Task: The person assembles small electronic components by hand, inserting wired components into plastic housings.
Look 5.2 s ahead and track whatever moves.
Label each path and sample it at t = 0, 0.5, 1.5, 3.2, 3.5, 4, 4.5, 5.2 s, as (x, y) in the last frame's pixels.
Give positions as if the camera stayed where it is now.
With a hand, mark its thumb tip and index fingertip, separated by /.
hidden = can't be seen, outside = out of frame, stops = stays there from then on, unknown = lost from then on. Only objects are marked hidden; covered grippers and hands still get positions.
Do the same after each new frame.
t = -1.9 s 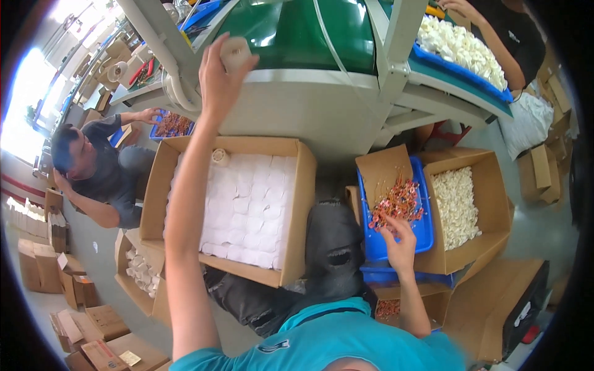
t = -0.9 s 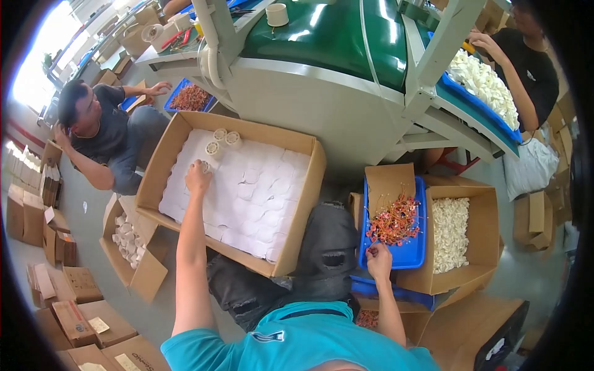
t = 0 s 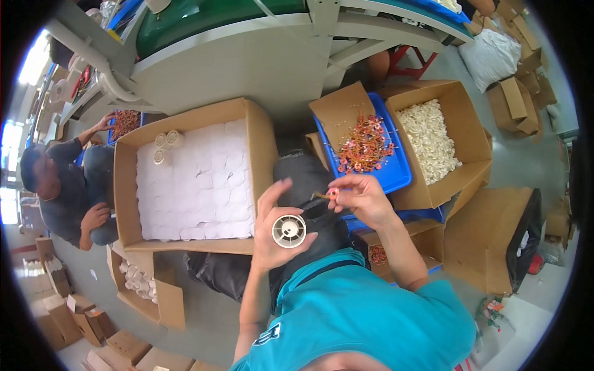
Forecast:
white cylindrical plastic housing: (289, 231) (272, 237) (283, 221) (234, 143) (157, 3) stops
white cylindrical plastic housing: (161, 157) (161, 157) (161, 157) (161, 157) (161, 157) (161, 157) (164, 158) (256, 205)
small red component with orange wire: (330, 194) (304, 208) (288, 218) hidden hidden hidden hidden hidden
small red component with orange wire: hidden hidden hidden hidden hidden hidden (379, 167) (324, 172)
left hand: (312, 235)/(300, 211) (289, 247)/(280, 226) (297, 223)/(282, 205) (264, 152)/(238, 130) (172, 5)/outside (153, 116)/(134, 116) (171, 160)/(155, 155) (257, 219)/(259, 189)
right hand: (339, 195)/(330, 181) (313, 207)/(307, 200) (295, 220)/(292, 211) (323, 183)/(321, 168) (358, 184)/(360, 173) (356, 179)/(358, 174) (382, 172)/(379, 166) (331, 181)/(326, 165)

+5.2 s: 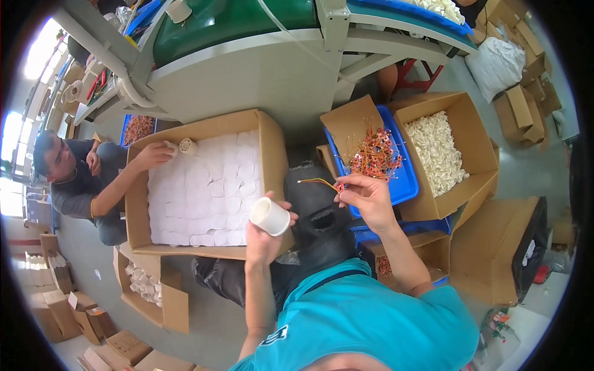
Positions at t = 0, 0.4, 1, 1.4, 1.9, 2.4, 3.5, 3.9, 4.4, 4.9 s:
white cylindrical plastic housing: (269, 216) (298, 243) (279, 230) (277, 231) (274, 230) (278, 230) (292, 224) (298, 221) (289, 227) (278, 230)
small red component with orange wire: (336, 186) (321, 211) (335, 195) (318, 223) (314, 220) (310, 221) hidden hidden hidden hidden
left hand: (270, 229)/(273, 201) (314, 258)/(305, 233) (299, 227)/(280, 213) (291, 217)/(267, 211) (287, 216)/(262, 212) (288, 216)/(266, 212) (301, 222)/(291, 207) (300, 221)/(295, 203) (300, 219)/(284, 207) (292, 213)/(269, 212)
right hand: (342, 195)/(338, 180) (325, 213)/(318, 203) (340, 199)/(339, 186) (323, 227)/(319, 213) (319, 225)/(316, 213) (312, 226)/(313, 214) (296, 227)/(289, 220) (301, 224)/(293, 217) (294, 228)/(286, 221) (284, 231)/(278, 224)

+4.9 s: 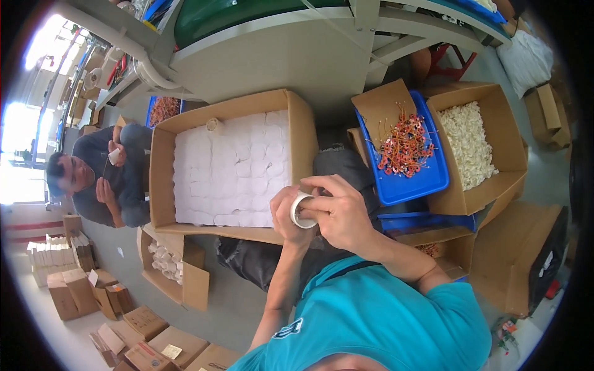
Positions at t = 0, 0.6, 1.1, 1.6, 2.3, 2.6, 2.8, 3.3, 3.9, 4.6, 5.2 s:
white cylindrical plastic housing: (303, 211) (312, 203) (311, 201) (201, 24) outside stops
white cylindrical plastic housing: (213, 125) (213, 125) (213, 125) (213, 125) (218, 125) (219, 125) (220, 127) (286, 174) (343, 215) (322, 202) (323, 204)
small red component with orange wire: hidden hidden hidden hidden hidden hidden hidden (429, 154) (388, 170) (383, 165) (350, 201)
left hand: (319, 194)/(295, 192) (322, 197)/(310, 182) (324, 194)/(311, 179) (224, 23)/(194, 11) (214, 113)/(202, 110) (232, 125)/(212, 120) (232, 126)/(214, 123) (269, 168)/(289, 159) (359, 230)/(353, 200) (340, 218)/(329, 189) (337, 213)/(321, 184)
right hand: (309, 213)/(303, 205) (315, 205)/(307, 197) (316, 203)/(307, 192) (395, 174)/(395, 170) (392, 175)/(391, 169) (401, 170)/(404, 162) (416, 160)/(415, 152) (434, 156)/(435, 144) (396, 175)/(394, 160) (389, 177)/(392, 161) (358, 204)/(357, 191)

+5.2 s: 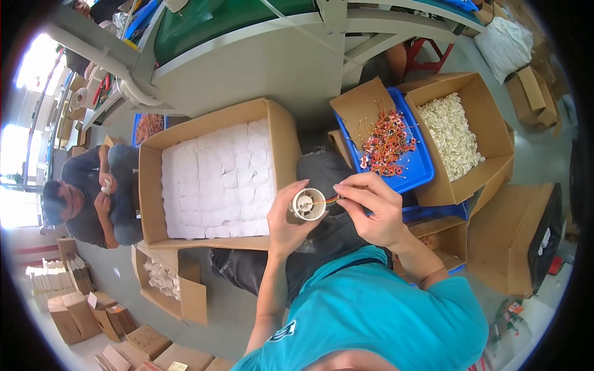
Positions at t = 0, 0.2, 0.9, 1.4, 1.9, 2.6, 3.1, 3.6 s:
white cylindrical plastic housing: (309, 204) (308, 204) (320, 222) (321, 227) (326, 220) (191, 51) (173, 9) (155, 14)
left hand: (324, 212)/(305, 185) (320, 217)/(303, 189) (327, 226)/(322, 206) (332, 228)/(326, 210) (332, 221)/(329, 204) (215, 49)/(189, 38) outside/(171, 5) (222, 69)/(201, 65)
right hand: (342, 200)/(339, 187) (322, 214)/(320, 204) (327, 226)/(325, 219) (324, 228)/(321, 223) (328, 221)/(324, 214) (337, 219)/(334, 211) (330, 223)/(329, 223) (345, 243)/(345, 242)

